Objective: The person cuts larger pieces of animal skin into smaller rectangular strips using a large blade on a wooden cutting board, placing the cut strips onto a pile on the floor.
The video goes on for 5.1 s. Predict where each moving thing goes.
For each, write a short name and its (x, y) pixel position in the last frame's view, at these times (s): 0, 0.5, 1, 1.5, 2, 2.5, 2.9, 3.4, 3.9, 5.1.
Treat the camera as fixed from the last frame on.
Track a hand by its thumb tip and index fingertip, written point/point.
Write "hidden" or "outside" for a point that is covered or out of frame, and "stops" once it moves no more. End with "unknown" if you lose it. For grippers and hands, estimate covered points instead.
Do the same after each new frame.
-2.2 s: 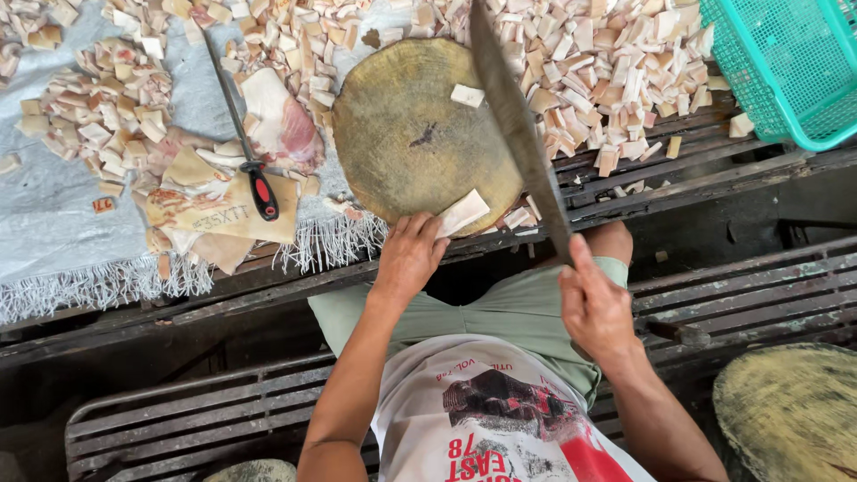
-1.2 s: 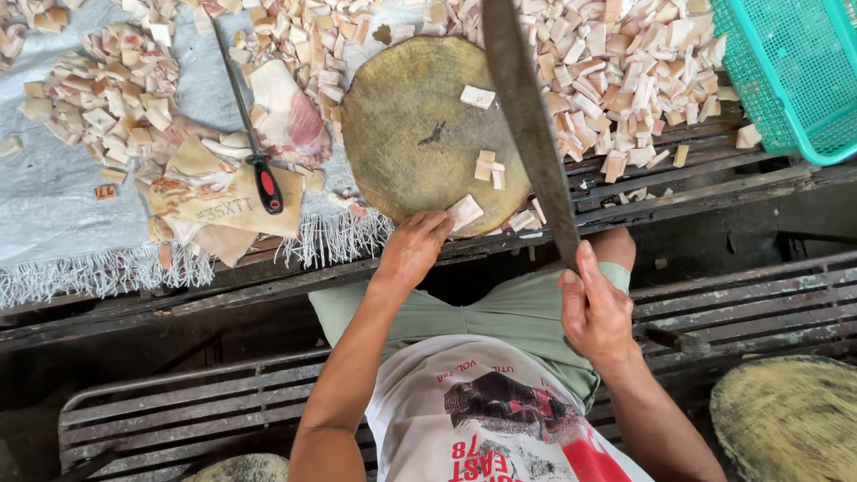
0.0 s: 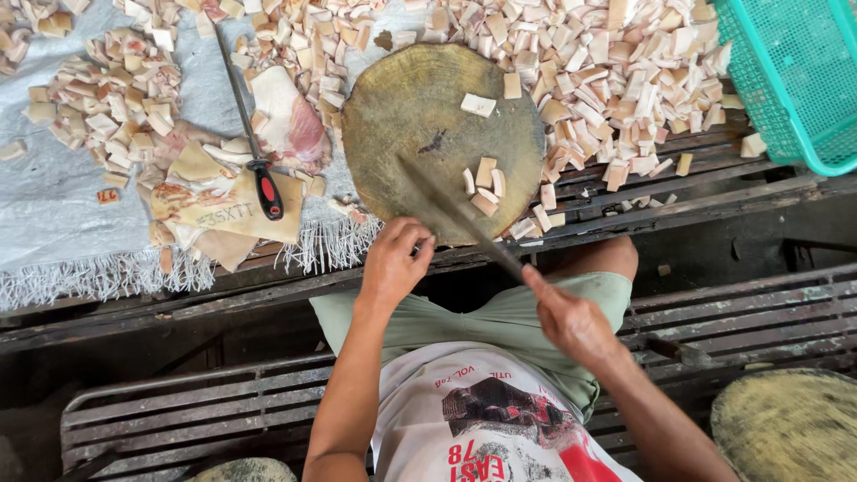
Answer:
large machete with wooden handle: (479, 236) (492, 144) (346, 118) (333, 118) (447, 123) (606, 153) (573, 205) (562, 193) (515, 209) (503, 204)
white and pink skin slab: (289, 118) (289, 118) (276, 95) (301, 119) (313, 123) (470, 146) (481, 150) (471, 164) (462, 165) (451, 191)
left hand: (430, 240)/(424, 237) (407, 177)/(403, 163) (272, 94)/(240, 62) (294, 89)/(272, 69) (314, 87)/(305, 78) (431, 119)/(403, 102) (461, 171)/(410, 143) (436, 181)/(405, 156) (440, 198)/(403, 166) (434, 231)/(411, 194)
right hand: (543, 301)/(530, 264) (514, 210)/(518, 165) (380, 164)/(372, 123) (359, 156)/(353, 115) (463, 171)/(467, 126) (603, 221)/(623, 177) (574, 256)/(591, 221) (572, 250)/(579, 214) (543, 276)/(549, 234) (544, 273)/(548, 235)

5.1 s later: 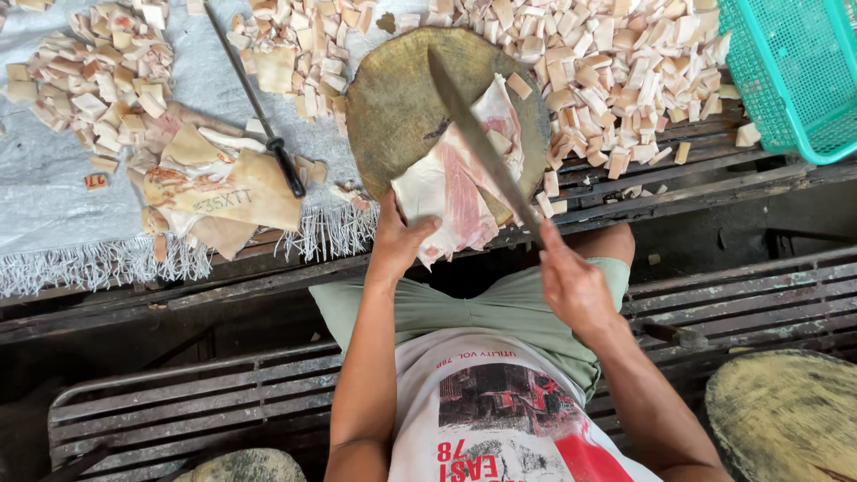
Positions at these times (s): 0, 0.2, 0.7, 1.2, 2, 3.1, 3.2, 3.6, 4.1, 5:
large machete with wooden handle: (509, 190) (651, 165) (510, 190) (515, 203) (576, 183) (565, 179) (559, 178) (558, 187) (582, 183) (570, 191)
white and pink skin slab: (458, 177) (460, 174) (443, 201) (422, 203) (473, 144) (473, 144) (473, 144) (489, 157) (570, 64) (526, 88)
triangular red-streaked skin piece: hidden hidden (497, 134) (497, 134) (514, 118) (439, 43) (436, 43) (422, 43) stops
left hand: (438, 218)/(415, 181) (439, 218)/(414, 181) (430, 223)/(409, 185) (417, 223)/(400, 192) (503, 153)/(505, 144) (407, 49)/(399, 55) (404, 61)/(390, 63) (449, 175)/(420, 151) (478, 169)/(498, 153) (469, 160)/(484, 134)
right hand: (548, 260)/(553, 221) (596, 248)/(639, 230) (548, 264)/(553, 228) (557, 283)/(556, 244) (579, 238)/(597, 203) (565, 231)/(583, 195) (561, 230)/(580, 193) (561, 235)/(577, 198) (581, 235)/(601, 199) (573, 246)/(590, 206)

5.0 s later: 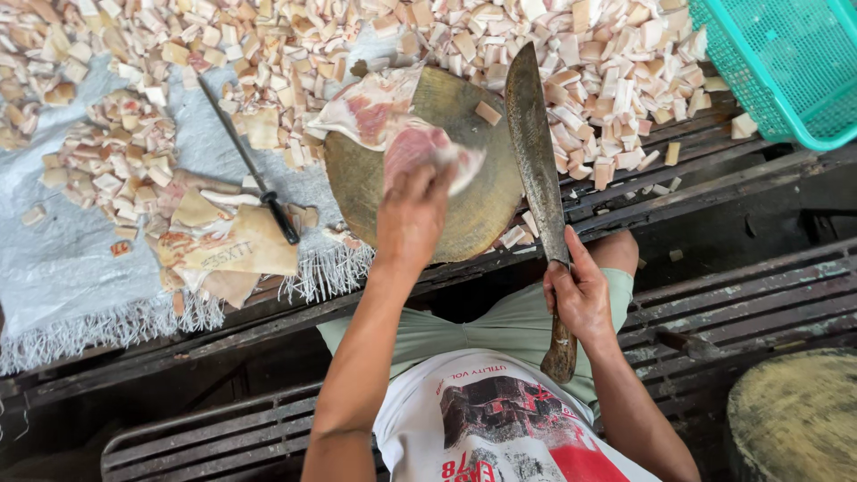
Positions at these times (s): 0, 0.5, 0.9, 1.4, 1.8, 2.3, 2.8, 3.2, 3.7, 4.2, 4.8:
large machete with wooden handle: (546, 212) (510, 208) (518, 193) (574, 163) (527, 203) (489, 207) (487, 212) (479, 181) (550, 170) (519, 218) (561, 202)
white and pink skin slab: (428, 155) (438, 198) (438, 196) (439, 194) (439, 198) (438, 198) (433, 204) (451, 218) (454, 221) (389, 202) (372, 194)
narrow pink skin strip: hidden hidden hidden hidden hidden hidden hidden hidden (466, 178) (468, 166) (512, 166)
left hand: (438, 194)/(448, 169) (477, 237)/(473, 215) (474, 211)/(458, 174) (472, 213)/(450, 175) (470, 219)/(449, 177) (466, 211)/(431, 178) (469, 212)/(428, 175) (475, 221)/(456, 194) (455, 217)/(446, 199) (397, 198)/(369, 158) (496, 166)/(514, 122)
right hand: (555, 267)/(569, 225) (544, 281)/(542, 243) (544, 255)/(543, 217) (581, 254)/(601, 229) (554, 267)/(557, 230) (518, 268)/(515, 228) (532, 275)/(524, 236) (507, 246)/(506, 204) (568, 260)/(585, 231) (560, 286)/(558, 245) (575, 261)/(586, 221)

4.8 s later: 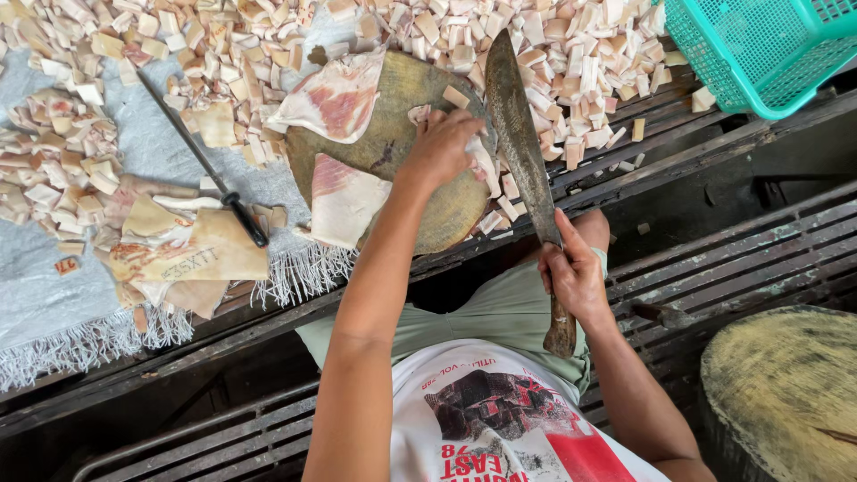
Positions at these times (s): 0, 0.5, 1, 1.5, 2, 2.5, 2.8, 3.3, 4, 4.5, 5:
large machete with wooden handle: (534, 194) (543, 194) (520, 200) (506, 197) (484, 208) (472, 211) (512, 193) (496, 202) (482, 211) (469, 227) (462, 241)
narrow pink skin strip: (482, 161) (499, 153) (458, 195) (446, 200) (443, 208) (443, 209) (442, 212) (425, 219) (432, 214) (425, 222) (436, 197)
left hand: (466, 162)/(480, 116) (492, 159)/(492, 155) (419, 242)/(434, 218) (415, 246)/(426, 231) (420, 245)/(427, 234) (420, 243)/(429, 230) (421, 244)/(429, 232) (421, 245)/(428, 231) (429, 255)/(439, 241) (424, 249)/(424, 241) (424, 248)/(421, 245)
right hand: (552, 251)/(560, 210) (554, 247)/(566, 207) (547, 264)/(551, 222) (543, 261)/(538, 223) (527, 265)/(519, 227) (517, 269)/(506, 233) (537, 274)/(545, 245) (539, 291)/(545, 261) (532, 286)/(529, 253) (522, 295)/(510, 257) (517, 303)/(506, 263)

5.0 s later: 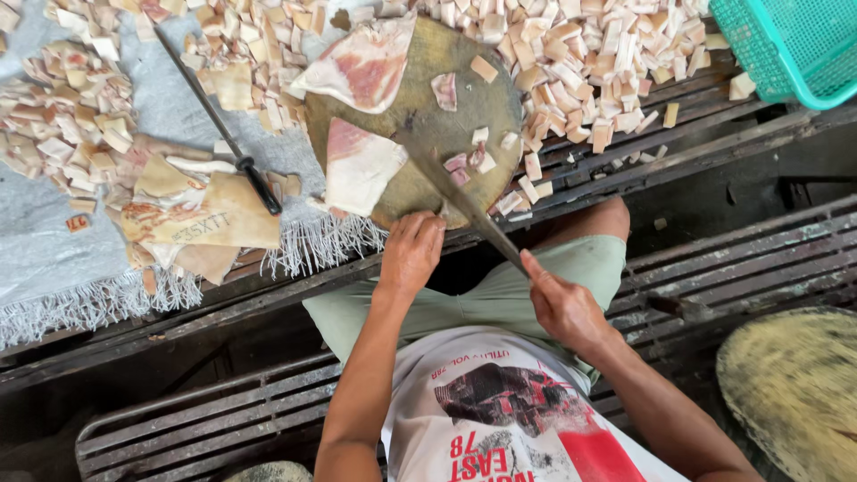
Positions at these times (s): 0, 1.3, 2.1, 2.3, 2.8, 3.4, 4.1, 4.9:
large machete with wooden handle: (482, 222) (546, 173) (562, 173) (507, 198) (493, 206) (488, 222) (510, 201) (534, 195)
white and pink skin slab: (359, 165) (359, 165) (359, 165) (359, 165) (359, 165) (358, 165) (374, 130) (434, 175)
small pink skin scrap: (445, 91) (475, 144) (471, 180) (464, 183) (464, 185) hidden hidden hidden
left hand: (443, 227)/(441, 223) (470, 140)/(465, 142) (460, 184)/(449, 176) (461, 184)/(447, 178) (463, 191)/(455, 180) (373, 197)/(331, 192) (372, 148)/(330, 130) (431, 179)/(429, 164)
right hand: (534, 289)/(526, 247) (556, 226)/(567, 189) (570, 263)/(591, 234) (548, 270)/(545, 230) (538, 277)/(533, 235) (551, 289)/(540, 249) (528, 242)/(527, 216) (545, 244)/(551, 206)

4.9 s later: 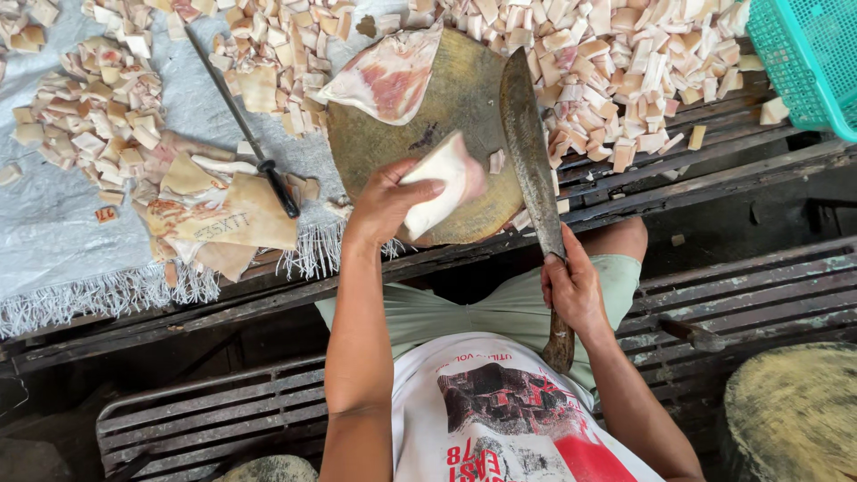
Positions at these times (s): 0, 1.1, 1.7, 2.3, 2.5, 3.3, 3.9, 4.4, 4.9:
large machete with wooden handle: (542, 208) (517, 174) (488, 191) (453, 213) (458, 181) (457, 197) (505, 197) (507, 228) (550, 220)
white and pink skin slab: (442, 183) (444, 201) (452, 225) (431, 198) (431, 192) (468, 226) (432, 203) (416, 194) (491, 177)
wide pink and white skin strip: hidden hidden (462, 169) (462, 169) (462, 169) (462, 169) (462, 169) (462, 169) (458, 146)
left hand: (439, 188)/(438, 172) (417, 198)/(396, 183) (442, 223)/(435, 211) (397, 194)/(373, 181) (390, 195)/(370, 185) (471, 236)/(463, 219) (424, 204)/(409, 195) (418, 192)/(409, 186) (505, 204)/(482, 152)
right hand: (551, 257)/(560, 219) (552, 279)/(557, 251) (519, 252)/(517, 208) (507, 276)/(488, 236) (524, 265)/(514, 232) (494, 246)/(486, 205) (548, 280)/(554, 237) (550, 292)/(550, 247) (558, 263)/(571, 223)

